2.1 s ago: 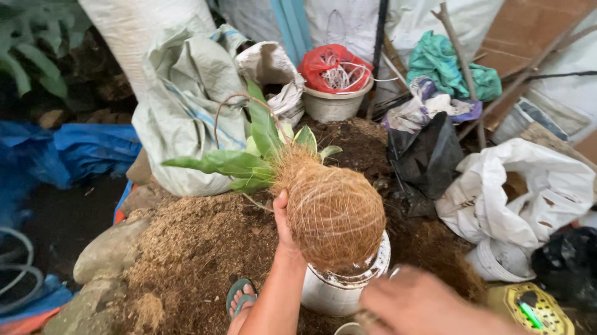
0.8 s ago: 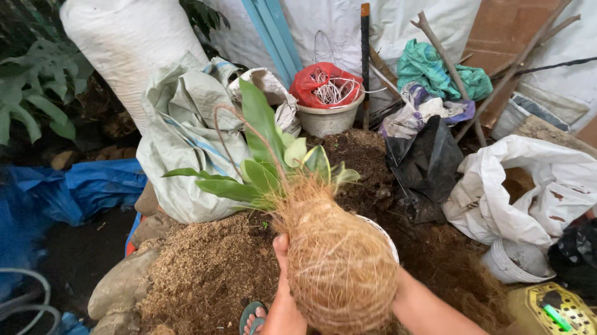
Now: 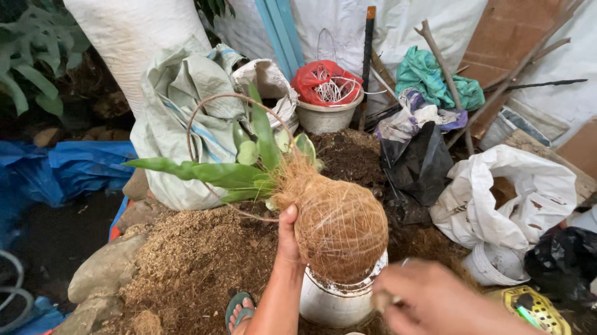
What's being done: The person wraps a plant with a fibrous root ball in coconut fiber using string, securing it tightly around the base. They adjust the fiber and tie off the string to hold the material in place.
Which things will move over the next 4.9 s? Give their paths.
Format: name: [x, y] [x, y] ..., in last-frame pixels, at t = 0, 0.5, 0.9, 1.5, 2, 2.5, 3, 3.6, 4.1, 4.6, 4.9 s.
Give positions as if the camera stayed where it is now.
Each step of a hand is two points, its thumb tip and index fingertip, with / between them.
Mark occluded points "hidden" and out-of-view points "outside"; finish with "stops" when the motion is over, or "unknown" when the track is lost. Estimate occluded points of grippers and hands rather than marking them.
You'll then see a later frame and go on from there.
plant with coconut fiber root ball: [338, 226] [355, 243] [379, 252] [378, 262] [335, 219] [347, 231] [361, 252] [341, 219] [351, 225] [355, 229] [314, 197]
small wooden stick spool of string: [383, 300] [393, 235] [399, 190] [413, 197] [399, 233] [381, 277] [385, 184] [386, 206] [388, 229] [438, 181] [445, 177]
left hand: [293, 207]/[313, 191] [308, 213]/[341, 201] [328, 217]/[358, 221] [333, 231]/[361, 224] [287, 201]/[319, 188] [308, 204]/[330, 199] [314, 211]/[348, 208] [293, 201]/[327, 189] [316, 201]/[339, 201] [317, 202]/[341, 201] [270, 198]/[299, 182]
right hand: [392, 306]/[392, 305] [377, 189]/[379, 183] [390, 200]/[390, 194] [402, 201]/[410, 206] [371, 230]/[354, 226] [392, 291]/[396, 286] [374, 195]/[376, 194] [353, 268]/[350, 258] [382, 246]/[383, 237] [418, 199]/[426, 190] [424, 287]/[432, 285]

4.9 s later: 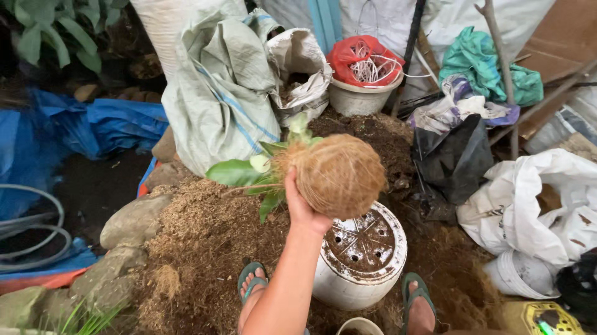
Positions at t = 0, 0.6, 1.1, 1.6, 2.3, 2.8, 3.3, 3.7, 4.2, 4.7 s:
plant with coconut fiber root ball: [336, 175] [337, 181] [358, 205] [362, 217] [372, 232] [346, 194] [360, 204] [378, 221] [378, 234] [357, 205]
small wooden stick spool of string: [493, 168] [517, 162] [541, 155] [575, 201] [415, 169] [408, 213] [398, 274] [422, 172] [420, 169] hidden
left hand: [290, 171]/[321, 158] [293, 164]/[321, 159] [322, 175]/[344, 177] [327, 179]/[350, 183] [323, 193]/[355, 189] [298, 173]/[332, 159] [316, 175]/[346, 173] [337, 184]/[369, 189] [335, 189]/[366, 186] [308, 179]/[341, 174]
right hand: [447, 282]/[457, 281] [423, 319]/[423, 318] [494, 180]/[526, 176] [504, 199]/[548, 207] [394, 179]/[406, 181] [378, 222]/[363, 209] [408, 285]/[416, 278] [407, 188]/[413, 182] [402, 180]/[404, 173] [390, 197]/[370, 196]

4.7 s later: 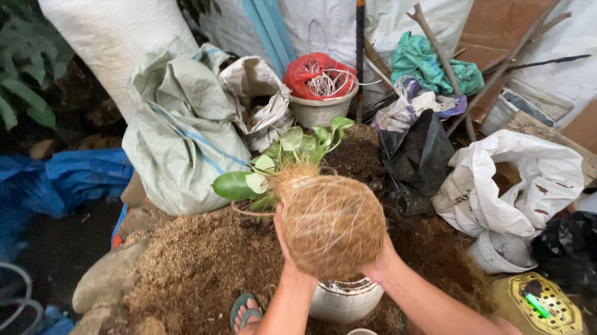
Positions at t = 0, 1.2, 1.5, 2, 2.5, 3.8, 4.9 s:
plant with coconut fiber root ball: [330, 224] [354, 250] [364, 256] [379, 285] [383, 289] [349, 236] [367, 255]
small wooden stick spool of string: hidden [392, 203] [413, 208] [386, 263] [438, 210] [383, 325] hidden
left hand: [278, 207]/[310, 196] [309, 213]/[338, 208] [315, 219]/[344, 213] [356, 237]/[348, 235] [347, 252]/[377, 238] [314, 204]/[336, 204] [317, 220]/[347, 208]
right hand: [361, 211]/[343, 213] [382, 215]/[383, 208] [396, 217]/[399, 211] [382, 268]/[387, 260] [433, 230]/[444, 229] [373, 326]/[379, 321] [367, 229]/[369, 231]

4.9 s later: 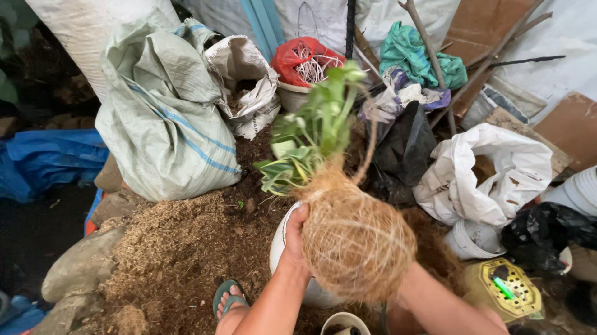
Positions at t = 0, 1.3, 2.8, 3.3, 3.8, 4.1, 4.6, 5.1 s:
plant with coconut fiber root ball: [354, 240] [355, 226] [363, 240] [314, 210] [326, 216] [356, 244] [354, 245] [336, 222]
small wooden stick spool of string: hidden [429, 251] [372, 164] [368, 233] [363, 321] [363, 316] [365, 309] [366, 303]
left hand: [306, 206]/[336, 194] [321, 205]/[332, 192] [330, 202]/[355, 209] [263, 185]/[293, 173] [288, 185]/[310, 182] [332, 206]/[347, 204] [313, 201]/[341, 200] [300, 188]/[322, 189]
right hand: [354, 216]/[356, 217] [409, 257]/[426, 251] [361, 175]/[377, 181] [365, 214]/[349, 210] [365, 328]/[372, 314] [383, 204]/[400, 192] [372, 200]/[368, 201] [355, 312]/[356, 305]

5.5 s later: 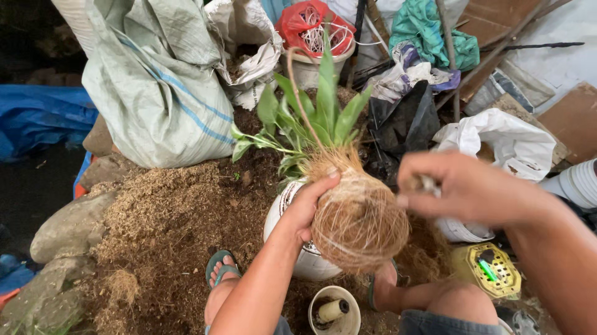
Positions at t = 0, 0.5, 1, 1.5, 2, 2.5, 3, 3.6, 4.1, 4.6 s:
plant with coconut fiber root ball: [356, 218] [367, 230] [350, 198] [342, 192] [352, 207] [369, 229] [375, 253] [378, 257] [358, 193] [362, 202]
small wooden stick spool of string: [422, 184] [407, 166] [397, 226] [384, 301] [430, 263] [415, 209] [413, 187] [418, 202] [438, 184] [465, 158]
left hand: [336, 175]/[352, 179] [339, 182]/[360, 188] [302, 168]/[334, 166] [306, 157]/[330, 162] [322, 167]/[342, 174] [355, 182]/[364, 188] [362, 211]/[364, 204] [339, 204]/[373, 199] [306, 175]/[338, 164] [327, 202]/[335, 206]
right hand: [405, 205]/[411, 200] [394, 171]/[399, 176] [372, 213]/[357, 204] [390, 308]/[390, 293] [430, 270]/[436, 258] [412, 227]/[417, 216] [390, 188]/[404, 181] [401, 190]/[407, 192] [358, 243]/[355, 233] [434, 174]/[450, 176]

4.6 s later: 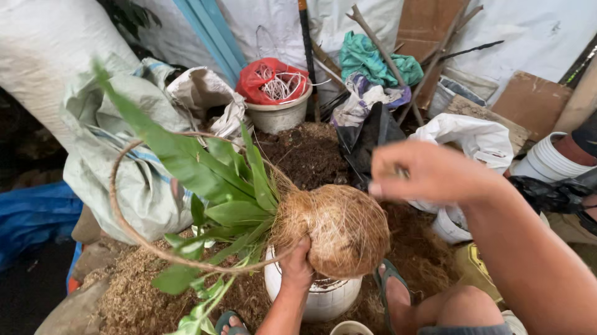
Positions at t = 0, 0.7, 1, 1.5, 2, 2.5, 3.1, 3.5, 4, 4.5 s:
plant with coconut fiber root ball: [340, 229] [295, 209] [306, 212] [308, 237] [323, 236] [330, 238] [324, 241] [321, 228] [303, 223] [322, 237]
small wooden stick spool of string: [399, 172] [331, 285] [371, 202] [344, 214] hidden hidden hidden hidden hidden hidden
left hand: [306, 237]/[317, 239] [253, 220]/[270, 199] [279, 221]/[288, 216] [287, 220]/[284, 211] [319, 221]/[308, 222] [289, 217]/[307, 210] [279, 215]/[293, 210] [275, 230]/[283, 215] [258, 221]/[281, 210] [272, 231]/[307, 214]
right hand: [378, 192]/[394, 190] [322, 288]/[327, 283] [361, 219]/[372, 212] [335, 201]/[324, 197] [343, 213]/[324, 222] [359, 197]/[332, 200] [354, 206]/[336, 204] [360, 205]/[337, 196] [350, 228]/[346, 203] [334, 232]/[336, 206]

